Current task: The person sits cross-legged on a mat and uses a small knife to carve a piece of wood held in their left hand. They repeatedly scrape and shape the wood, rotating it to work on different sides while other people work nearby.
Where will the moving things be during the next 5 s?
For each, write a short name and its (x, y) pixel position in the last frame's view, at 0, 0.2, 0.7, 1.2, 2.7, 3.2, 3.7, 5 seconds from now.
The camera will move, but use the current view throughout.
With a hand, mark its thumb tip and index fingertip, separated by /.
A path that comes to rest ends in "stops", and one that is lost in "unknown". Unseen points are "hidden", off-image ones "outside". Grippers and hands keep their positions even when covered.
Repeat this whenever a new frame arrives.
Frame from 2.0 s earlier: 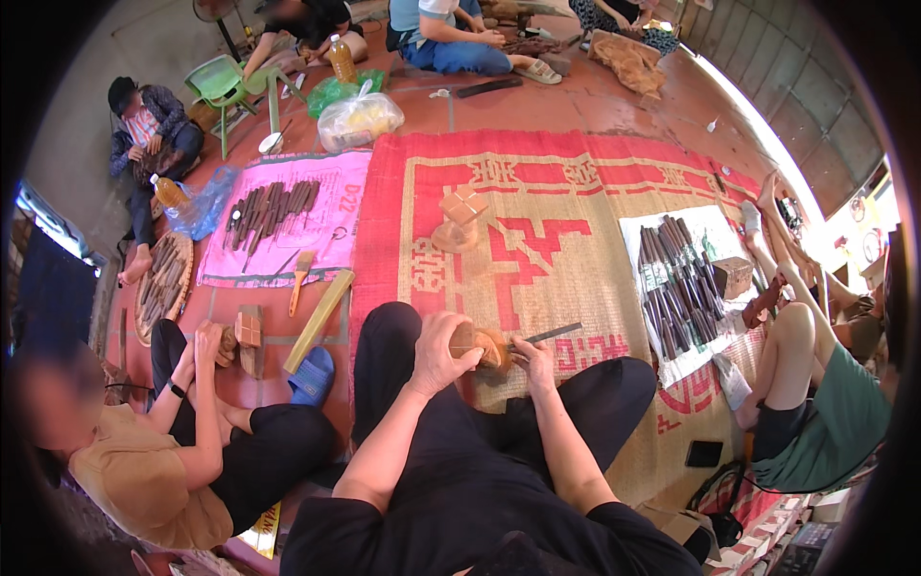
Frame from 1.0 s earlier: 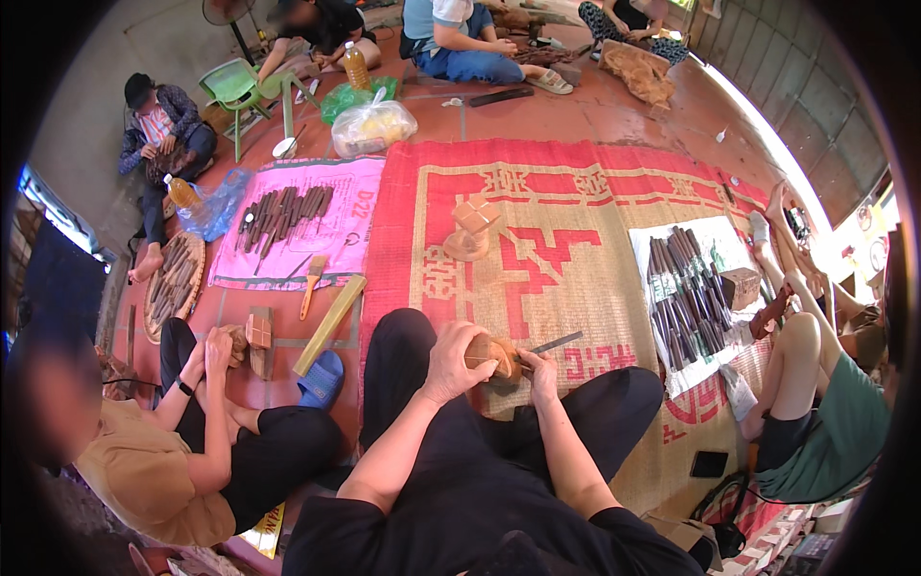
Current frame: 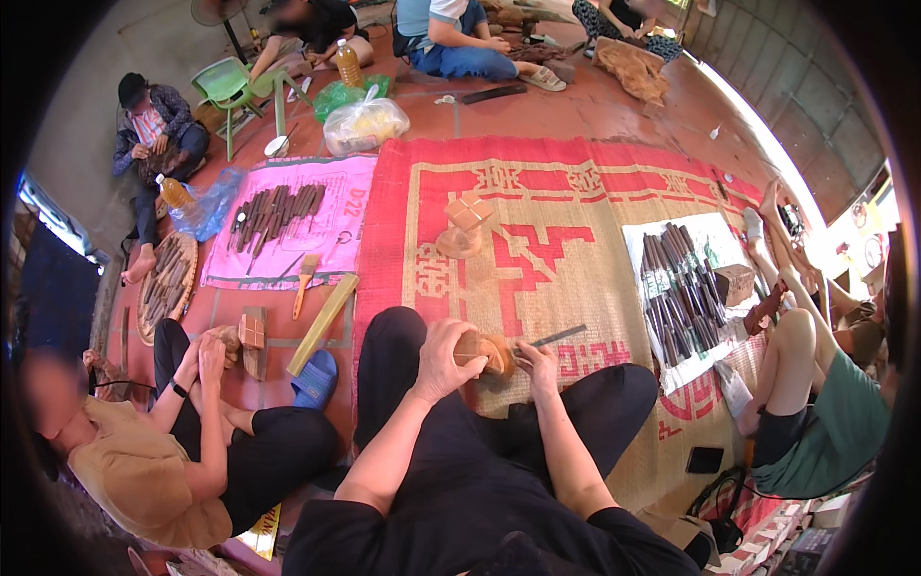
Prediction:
left hand: (483, 357)/(473, 330) (487, 361)/(478, 333) (485, 363)/(476, 334) (487, 365)/(479, 335) (491, 367)/(482, 337) (493, 370)/(486, 340) (494, 372)/(489, 340) (497, 377)/(493, 347)

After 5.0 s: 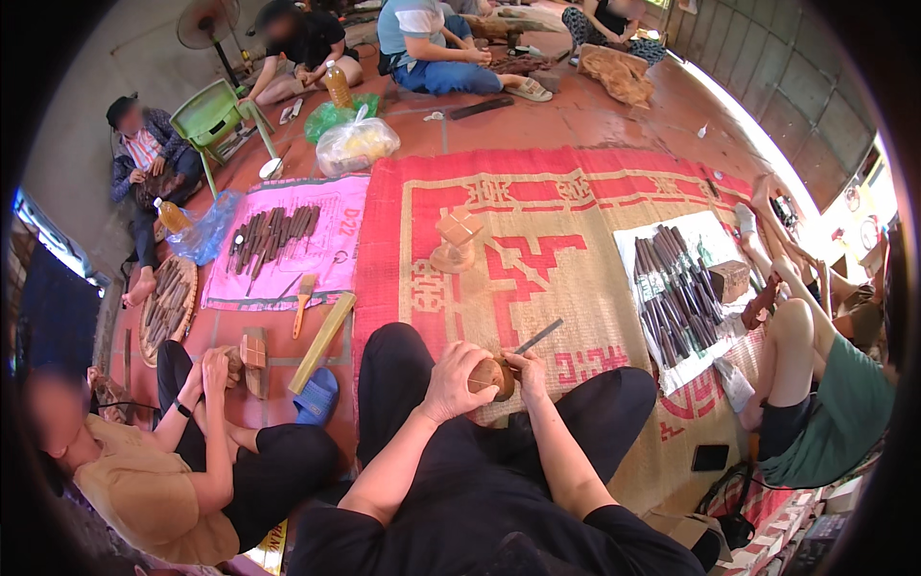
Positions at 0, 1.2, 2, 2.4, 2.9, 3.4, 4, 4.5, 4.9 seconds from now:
partly carved wooden figure: (492, 377) (487, 371) (485, 368) stops
flat steel carving knife: (532, 341) (537, 346) (541, 359) (549, 359) (546, 361) stops
left hand: (493, 387)/(488, 357) (486, 377)/(477, 349) (482, 374)/(472, 348) (483, 365)/(471, 340) (487, 361)/(474, 336) (489, 362)/(477, 336) (484, 362)/(471, 337) stops

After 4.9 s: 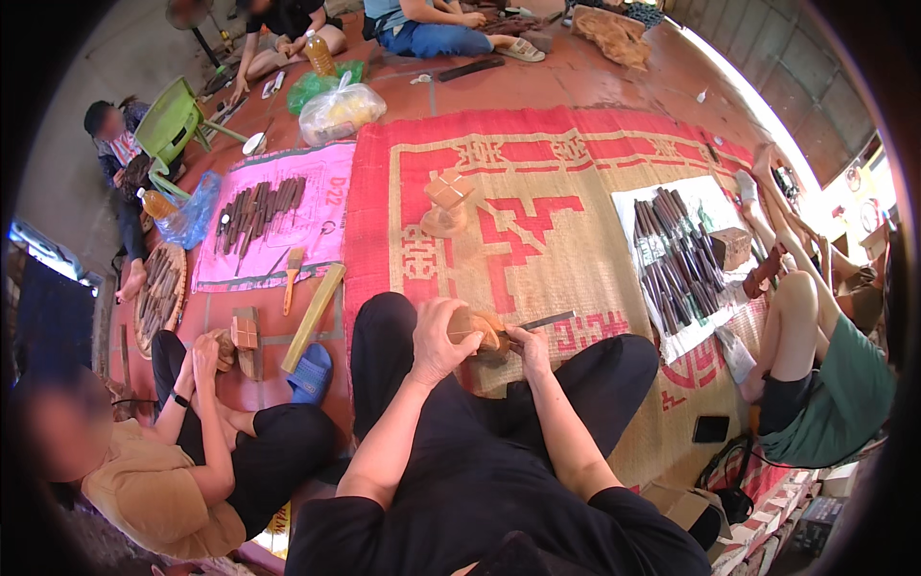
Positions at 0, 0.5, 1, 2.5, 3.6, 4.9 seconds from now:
flat steel carving knife: (538, 324) (540, 320) (554, 322) (532, 317) (528, 310) (525, 310)
left hand: (477, 333)/(462, 307) (478, 336)/(465, 309) (477, 336)/(464, 308) (486, 347)/(476, 318) (486, 352)/(478, 321) unknown

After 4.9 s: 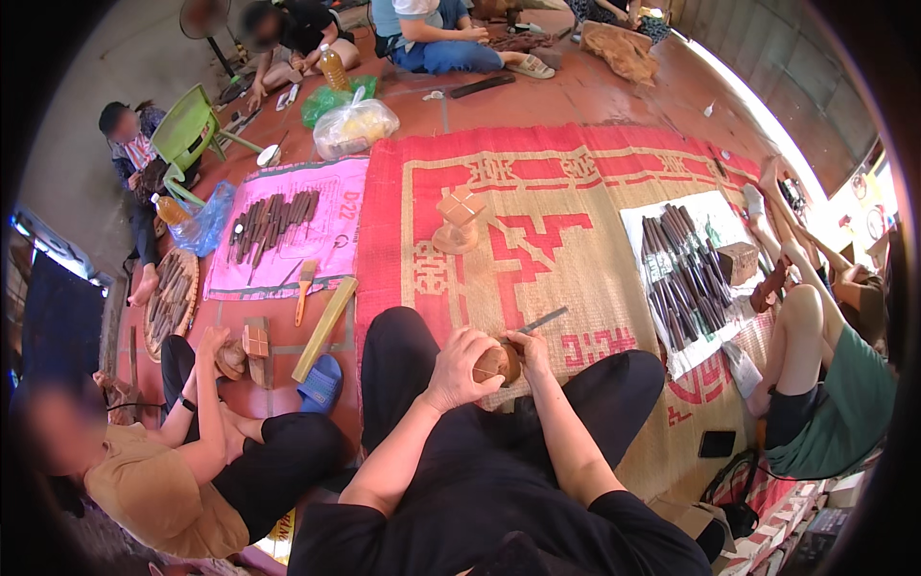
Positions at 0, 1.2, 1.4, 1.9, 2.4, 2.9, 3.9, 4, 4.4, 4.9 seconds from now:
flat steel carving knife: (534, 325) (542, 330) (542, 332) (555, 332) (545, 338) (545, 338) (561, 341) stops
right hand: (510, 334)/(510, 331) (516, 339)/(517, 339) (517, 340)/(518, 340) (530, 338)/(530, 337) (520, 345)/(524, 346) (521, 344)/(522, 344) (532, 346)/(533, 346) stops

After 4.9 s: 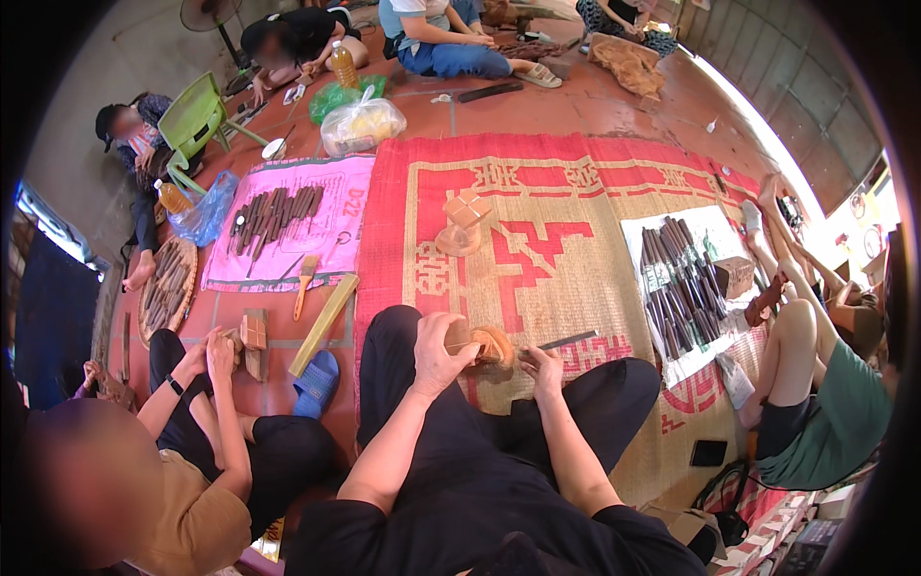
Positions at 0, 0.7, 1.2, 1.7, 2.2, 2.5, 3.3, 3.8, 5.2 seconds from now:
left hand: (475, 346)/(461, 321) (476, 347)/(463, 323) (475, 348)/(461, 323) (478, 346)/(462, 321) (481, 348)/(467, 324) (480, 349)/(467, 323) (491, 356)/(480, 329) (488, 357)/(477, 330) (483, 341)/(468, 316)
right hand: (531, 347)/(531, 351) (528, 347)/(527, 349) (533, 345)/(532, 347) (521, 343)/(520, 345) (513, 345)/(514, 348) (520, 343)/(520, 347) (518, 344)/(519, 347) (534, 341)/(537, 344) (544, 348)/(550, 347)

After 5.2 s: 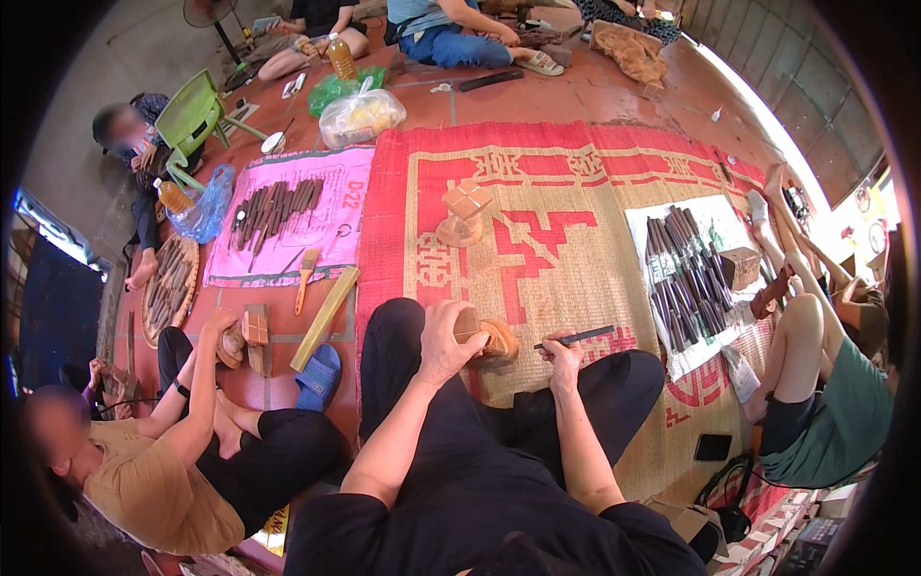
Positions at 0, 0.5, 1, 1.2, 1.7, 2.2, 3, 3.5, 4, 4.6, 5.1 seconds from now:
flat steel carving knife: (574, 338) (571, 341) (568, 342) (568, 342) (567, 342) (568, 345) (554, 332) (544, 333) (560, 336) (546, 334) (563, 338)
right hand: (548, 340)/(553, 339) (553, 334)/(551, 337) (556, 333)/(550, 337) (555, 333)/(548, 338) (549, 336)/(548, 339) (545, 339)/(546, 340) (533, 329)/(536, 330) (520, 337)/(523, 337) (532, 333)/(531, 334) (526, 334)/(529, 334) (537, 334)/(537, 335)

